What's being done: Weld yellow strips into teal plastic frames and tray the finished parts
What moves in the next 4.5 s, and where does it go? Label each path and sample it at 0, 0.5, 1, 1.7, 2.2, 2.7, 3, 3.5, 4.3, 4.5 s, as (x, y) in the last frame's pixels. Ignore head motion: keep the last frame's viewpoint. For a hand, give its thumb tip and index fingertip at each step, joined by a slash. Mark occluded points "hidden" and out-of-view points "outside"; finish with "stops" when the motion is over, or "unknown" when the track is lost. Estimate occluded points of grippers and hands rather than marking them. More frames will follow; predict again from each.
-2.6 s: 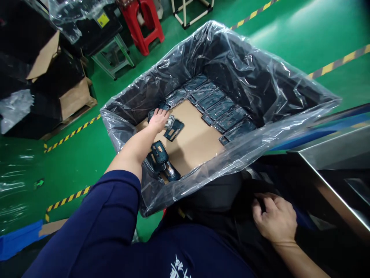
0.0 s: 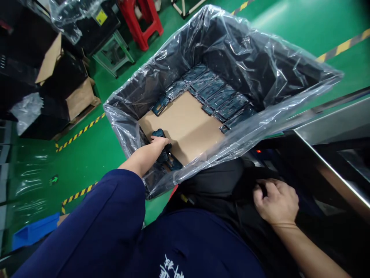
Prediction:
bunch of teal plastic frames: (160, 138) (173, 135) (172, 141) (175, 140) (187, 135) (185, 128) (216, 181) (238, 267) (236, 248) (235, 247)
left hand: (170, 142)/(159, 139) (177, 142)/(166, 128) (170, 142)/(178, 145) (174, 130)/(165, 131) (187, 142)/(182, 133) (191, 131)/(186, 126) (205, 183)/(223, 174) (238, 245)/(260, 253) (236, 233)/(258, 248) (236, 235)/(254, 249)
right hand: (258, 184)/(258, 182) (258, 185)/(259, 182) (257, 184)/(258, 181) (258, 183)/(258, 181) (259, 185)/(259, 182) (261, 187)/(259, 183) (274, 187)/(258, 172) (280, 261)/(255, 223) (263, 230)/(241, 208) (248, 230)/(238, 203)

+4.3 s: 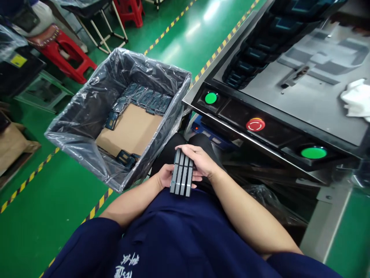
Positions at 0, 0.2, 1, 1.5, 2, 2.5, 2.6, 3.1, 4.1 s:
bunch of teal plastic frames: (182, 173) (182, 173) (178, 161) (181, 159) (183, 159) (182, 159) (182, 159) (189, 157) (195, 154)
left hand: (180, 166)/(197, 170) (180, 166)/(196, 172) (177, 168)/(178, 150) (173, 161)/(179, 148) (174, 168)/(172, 146) (175, 166)/(171, 146) (178, 166)/(171, 143) (175, 163)/(176, 150) (179, 161)/(187, 144)
right hand: (179, 146)/(176, 149) (176, 153)/(175, 149) (179, 179)/(175, 146) (184, 166)/(182, 148) (188, 165)/(192, 150) (186, 165)/(189, 149) (185, 166)/(187, 150) (198, 158)/(199, 142) (203, 157)/(202, 141)

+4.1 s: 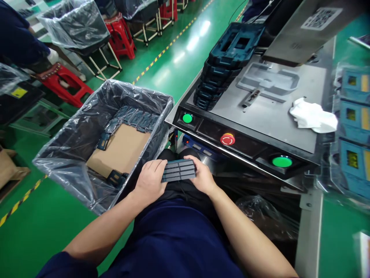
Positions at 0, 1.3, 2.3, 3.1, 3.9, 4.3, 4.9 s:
bunch of teal plastic frames: (178, 171) outside (258, 1) hidden hidden hidden hidden
bunch of teal plastic frames: (116, 178) hidden hidden hidden (118, 177) (122, 178) (128, 178)
left hand: (163, 179)/(168, 161) outside outside/(243, 5) (134, 170)/(127, 165) (129, 174)/(128, 173) unknown
right hand: (186, 173)/(184, 158) (183, 164)/(181, 161) (183, 166)/(183, 163) (183, 163)/(181, 162) (179, 162)/(180, 161) stops

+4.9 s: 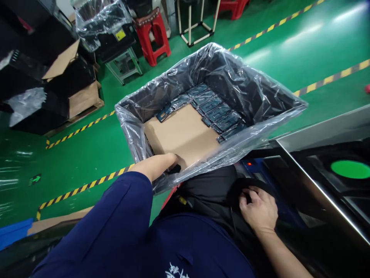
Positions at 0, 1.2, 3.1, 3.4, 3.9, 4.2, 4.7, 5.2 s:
bunch of teal plastic frames: (174, 166) (171, 129) hidden hidden (204, 125) (219, 168) (230, 245) (231, 247)
left hand: (186, 161)/(184, 160) (173, 134)/(171, 129) unknown
right hand: (244, 192)/(244, 191) (243, 183)/(243, 182) (239, 192)/(239, 187) (240, 191)/(240, 188) (244, 195)/(242, 191) (250, 191)/(245, 186) (268, 232)/(244, 206) (270, 235)/(248, 208)

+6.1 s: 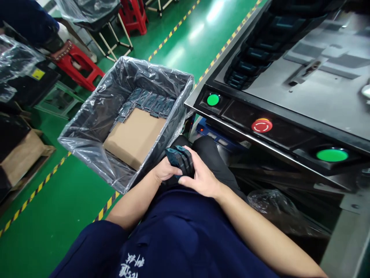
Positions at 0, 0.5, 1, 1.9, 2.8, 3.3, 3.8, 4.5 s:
bunch of teal plastic frames: (180, 162) (183, 166) (188, 163) (193, 166) (185, 160) (203, 127) outside outside
left hand: (183, 174)/(185, 162) (180, 168)/(183, 158) (181, 168)/(181, 151) (192, 179)/(185, 146) (187, 156)/(191, 143) (219, 115)/(210, 110) unknown
right hand: (179, 176)/(183, 146) (181, 177)/(183, 152) (193, 167)/(192, 156) (198, 169)/(193, 163) (195, 169)/(187, 150) (208, 161)/(226, 108) (205, 164)/(202, 158) (207, 164)/(202, 163)

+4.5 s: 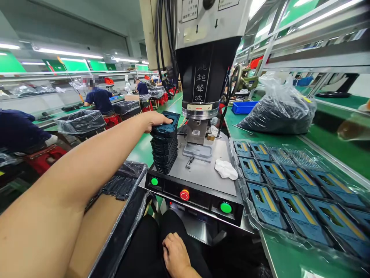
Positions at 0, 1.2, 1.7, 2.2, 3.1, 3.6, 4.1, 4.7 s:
left hand: (176, 123)/(171, 122) (172, 121)/(156, 121) unknown

